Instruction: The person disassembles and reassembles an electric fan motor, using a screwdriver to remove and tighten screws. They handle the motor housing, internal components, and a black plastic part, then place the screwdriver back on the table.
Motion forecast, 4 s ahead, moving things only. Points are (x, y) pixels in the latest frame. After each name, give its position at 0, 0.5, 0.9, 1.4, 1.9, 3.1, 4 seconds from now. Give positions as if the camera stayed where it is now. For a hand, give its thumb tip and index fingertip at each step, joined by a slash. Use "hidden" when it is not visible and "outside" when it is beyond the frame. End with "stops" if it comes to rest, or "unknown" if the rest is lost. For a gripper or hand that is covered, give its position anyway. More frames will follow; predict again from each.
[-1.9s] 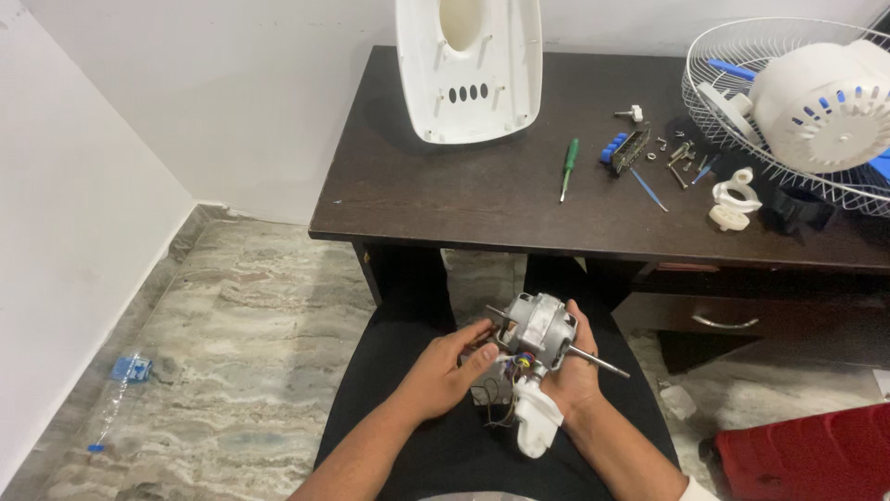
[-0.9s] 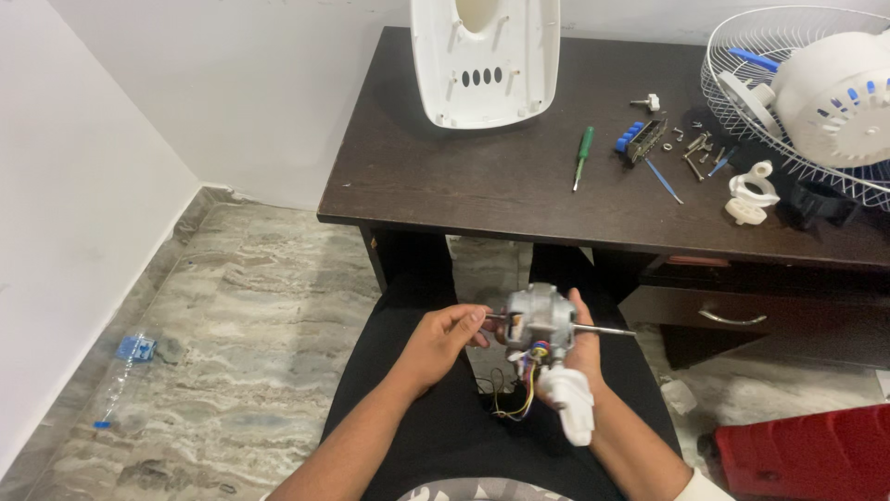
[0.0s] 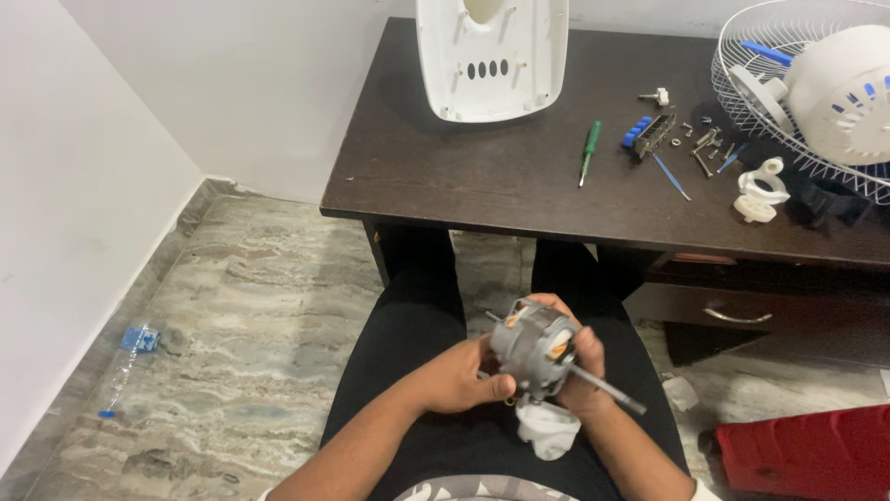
grey metal fan motor with white bracket: (534, 348) (522, 357) (510, 351) (491, 363) (498, 360) (497, 349) (512, 350)
left hand: (512, 391)/(521, 361) (496, 390)/(522, 330) (497, 374)/(508, 326) (484, 368)/(504, 327) (491, 383)/(515, 313) (517, 388)/(506, 314) (468, 307)/(458, 299)
right hand: (589, 332)/(528, 305) (510, 412)/(553, 314) (485, 406)/(546, 308) (467, 416)/(520, 335) (470, 408)/(536, 362) (523, 325)/(493, 328) (543, 333)/(522, 308)

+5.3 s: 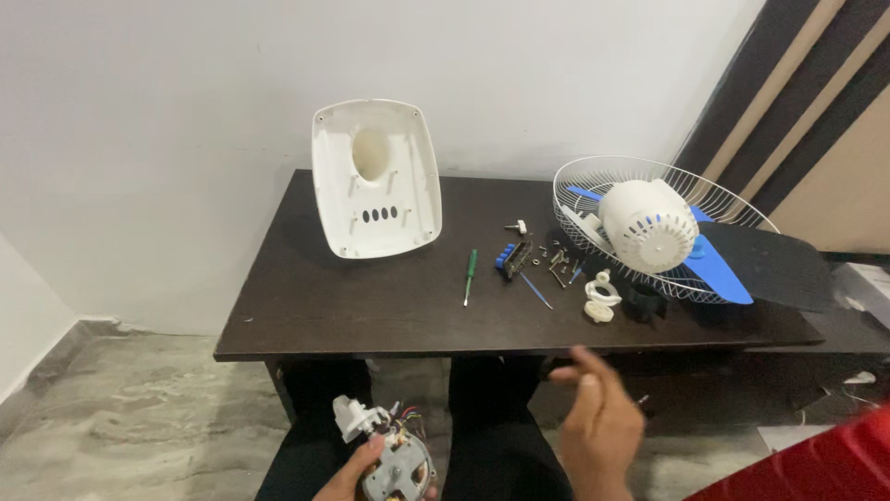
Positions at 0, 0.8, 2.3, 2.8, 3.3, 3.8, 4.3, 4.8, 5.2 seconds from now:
grey metal fan motor with white bracket: (396, 469) (398, 459) (389, 451) (390, 448) (389, 447) (392, 463) (390, 455) (379, 439) (370, 439)
black plastic gearbox housing: (644, 302) (570, 381) (466, 430) (464, 436) (457, 426) (407, 463) (401, 471) (402, 460) (394, 465)
left hand: (373, 433)/(403, 439) (381, 423)/(415, 441) (366, 414)/(401, 426) (369, 411)/(402, 431) (368, 412)/(401, 428) (384, 427)/(410, 434) (388, 432)/(399, 437) (384, 434)/(385, 423) (372, 439)/(368, 415)
right hand: (590, 377)/(580, 354) (556, 403)/(591, 376) (489, 422)/(458, 407) (492, 414)/(450, 406) (457, 427)/(451, 400) (415, 487)/(410, 455) outside/(405, 442) (407, 497)/(421, 434) outside/(410, 445)

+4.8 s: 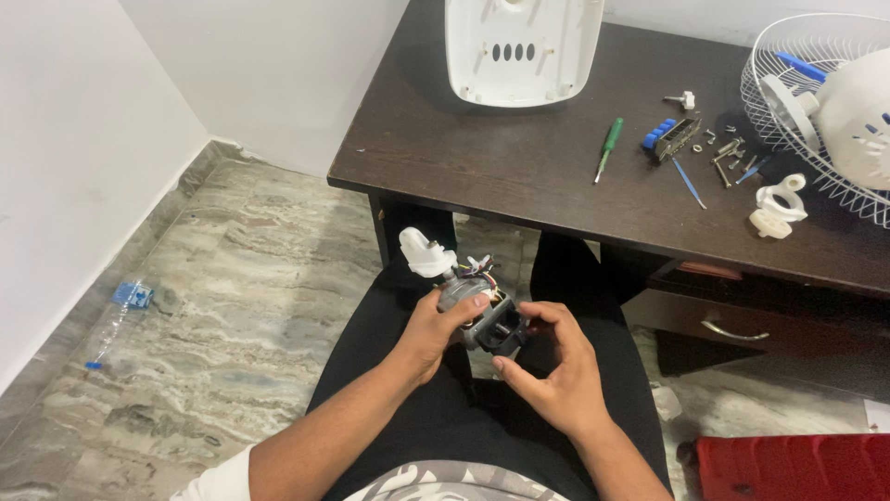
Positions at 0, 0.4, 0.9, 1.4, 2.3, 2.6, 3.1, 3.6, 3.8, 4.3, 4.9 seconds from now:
grey metal fan motor with white bracket: (473, 303) (464, 302) (469, 310) (469, 312) (465, 296) (467, 296) (473, 301) (478, 304) (478, 306) (484, 311) (491, 327)
black plastic gearbox housing: (498, 328) (488, 331) (480, 339) (479, 344) (491, 322) (493, 322) (506, 319) (512, 319) (510, 319) (512, 321) (506, 310)
left hand: (481, 300)/(480, 290) (468, 301)/(464, 279) (453, 302)/(471, 280) (452, 307)/(468, 279) (466, 292)/(472, 281) (469, 293)/(476, 286) (481, 310)/(480, 289) (488, 329)/(486, 288) (489, 326)/(490, 293) (491, 323)/(495, 298) (476, 308)/(504, 317)
right hand: (497, 362)/(522, 308) (488, 371)/(508, 316) (476, 382)/(522, 321) (471, 387)/(498, 336) (500, 347)/(520, 308) (492, 343)/(512, 324) (506, 336)/(518, 322) (508, 335)/(523, 325) (506, 335)/(520, 326) (518, 332)/(528, 319) (514, 345)/(528, 298)

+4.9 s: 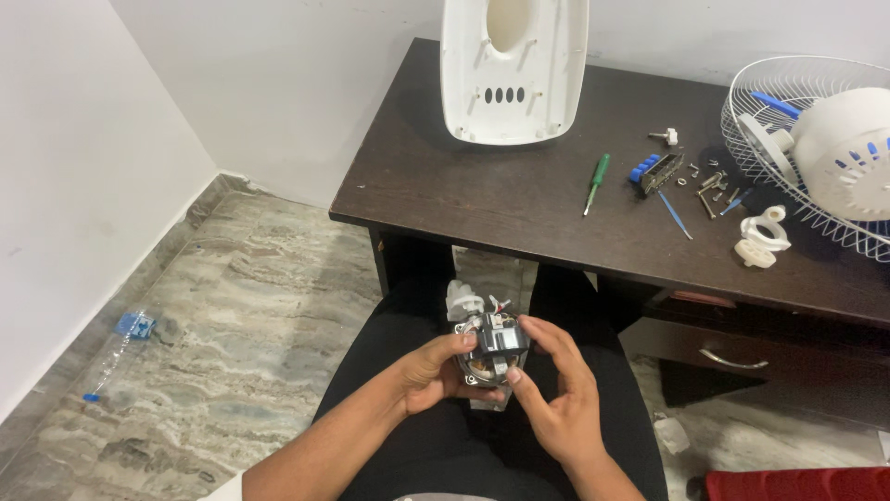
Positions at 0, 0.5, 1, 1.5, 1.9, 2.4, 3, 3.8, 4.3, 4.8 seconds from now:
grey metal fan motor with white bracket: (488, 354) (488, 363) (492, 362) (485, 356) (475, 356) (476, 345) (473, 337) stops
black plastic gearbox housing: (502, 337) (504, 335) (508, 336) (489, 333) (476, 331) (473, 318) (470, 311) (476, 303) stops
white oscillation pin with black cover: (769, 213) (769, 213) (769, 213) (769, 213) (769, 213) (777, 211) (806, 205) (483, 355) (489, 346) (491, 343)
left hand: (472, 335)/(502, 344) (478, 322)/(509, 364) (479, 323)/(508, 370) (457, 322)/(500, 353) (453, 328)/(486, 332) (446, 314)/(486, 334) (440, 304)/(491, 333) (445, 307)/(486, 331) (448, 308)/(485, 342) (445, 310)/(480, 335)
right hand: (510, 372)/(523, 326) (512, 359)/(521, 327) (516, 361)/(522, 330) (526, 359)/(535, 328) (751, 300)/(762, 290) (769, 208)/(781, 206) (769, 246)/(777, 241) (492, 403)/(496, 390) (499, 386)/(500, 378) (498, 391)/(493, 369)

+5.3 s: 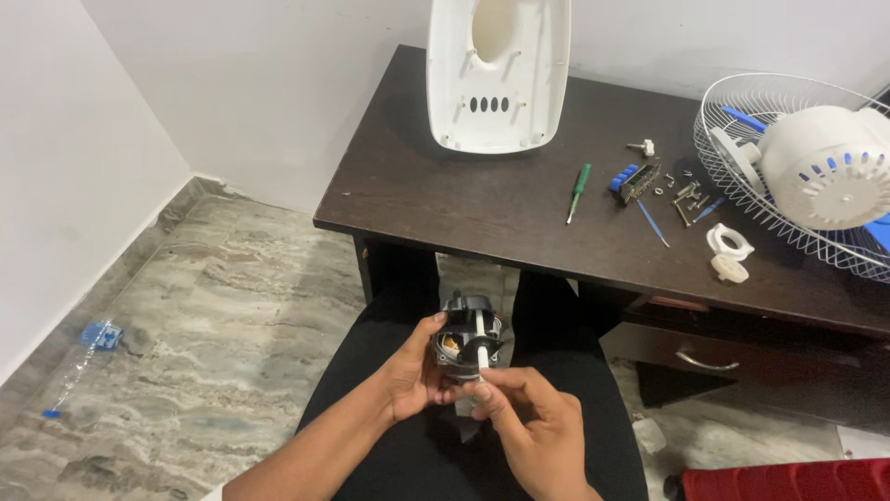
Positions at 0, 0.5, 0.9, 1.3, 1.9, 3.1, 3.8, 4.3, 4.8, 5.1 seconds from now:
grey metal fan motor with white bracket: (466, 345) (467, 348) (467, 350) (470, 353) (474, 365) (472, 363) (473, 368) (484, 376) (512, 382) (513, 396)
black plastic gearbox housing: (470, 315) (472, 317) (472, 316) (479, 320) (490, 330) (493, 341) (496, 374) (507, 363) (556, 363) (559, 376)
white oscillation pin with black cover: (481, 344) (481, 341) (487, 336) (498, 344) (504, 347) (511, 372) (514, 399) (523, 388) (571, 380) (573, 393)
left hand: (441, 312)/(476, 347) (446, 315)/(480, 347) (447, 309)/(483, 353) (452, 317)/(484, 347) (461, 325)/(486, 371) (467, 341)/(481, 367) (475, 370)/(481, 352) (484, 352)/(482, 361) (534, 336)/(484, 398) (533, 359)/(477, 369)
right hand: (480, 389)/(479, 375) (473, 389)/(473, 366) (496, 367)/(491, 358) (478, 391)/(506, 334) (484, 347)/(521, 312) (483, 366)/(499, 320) (520, 367)/(512, 331) (529, 346)/(484, 357) (576, 341)/(506, 355) (574, 355)/(501, 367)

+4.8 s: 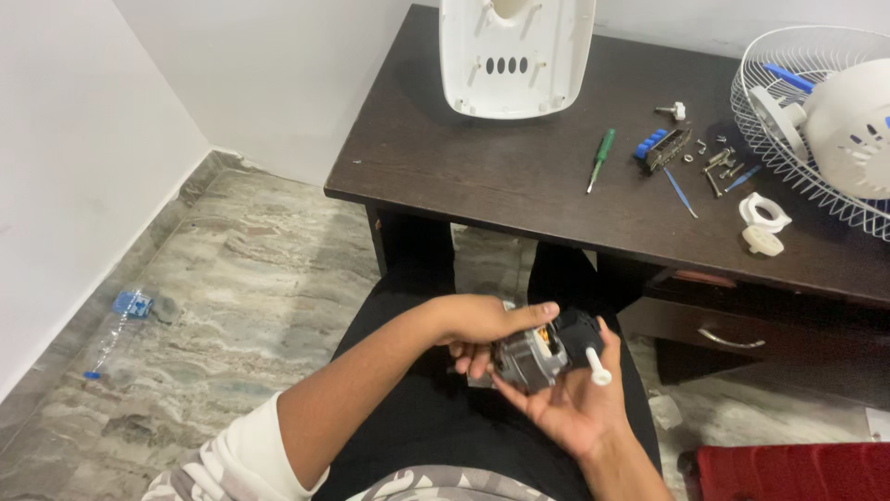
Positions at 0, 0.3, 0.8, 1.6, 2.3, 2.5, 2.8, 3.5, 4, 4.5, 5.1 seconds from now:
grey metal fan motor with white bracket: (528, 355) (529, 370) (527, 356) (511, 325) (493, 298) (489, 297) (488, 295) (497, 298) (495, 295) (497, 305) (491, 299)
black plastic gearbox housing: (576, 337) (578, 350) (567, 329) (545, 283) (520, 252) (516, 253) (511, 248) (533, 248) (530, 246) (527, 254) (513, 249)
white oscillation pin with black cover: (591, 355) (592, 368) (583, 343) (556, 285) (513, 238) (507, 235) (501, 230) (521, 228) (515, 226) (516, 236) (503, 231)
left hand: (553, 309)/(499, 370) (551, 332)/(492, 341) (535, 383)/(562, 303) (524, 321)/(539, 293) (482, 264)/(496, 254) (478, 265)/(492, 254) (473, 262)/(489, 251) (485, 256)/(506, 249) (479, 256)/(500, 248) (484, 266)/(502, 255) (479, 261)/(493, 252)
right hand: (598, 315)/(522, 327) (595, 329)/(517, 339) (588, 310)/(509, 334) (576, 268)/(492, 317) (526, 341)/(533, 325) (512, 348)/(512, 335) (490, 371)/(478, 338) (523, 367)/(489, 343) (520, 343)/(484, 354) (509, 353)/(508, 322) (497, 358)/(501, 310)

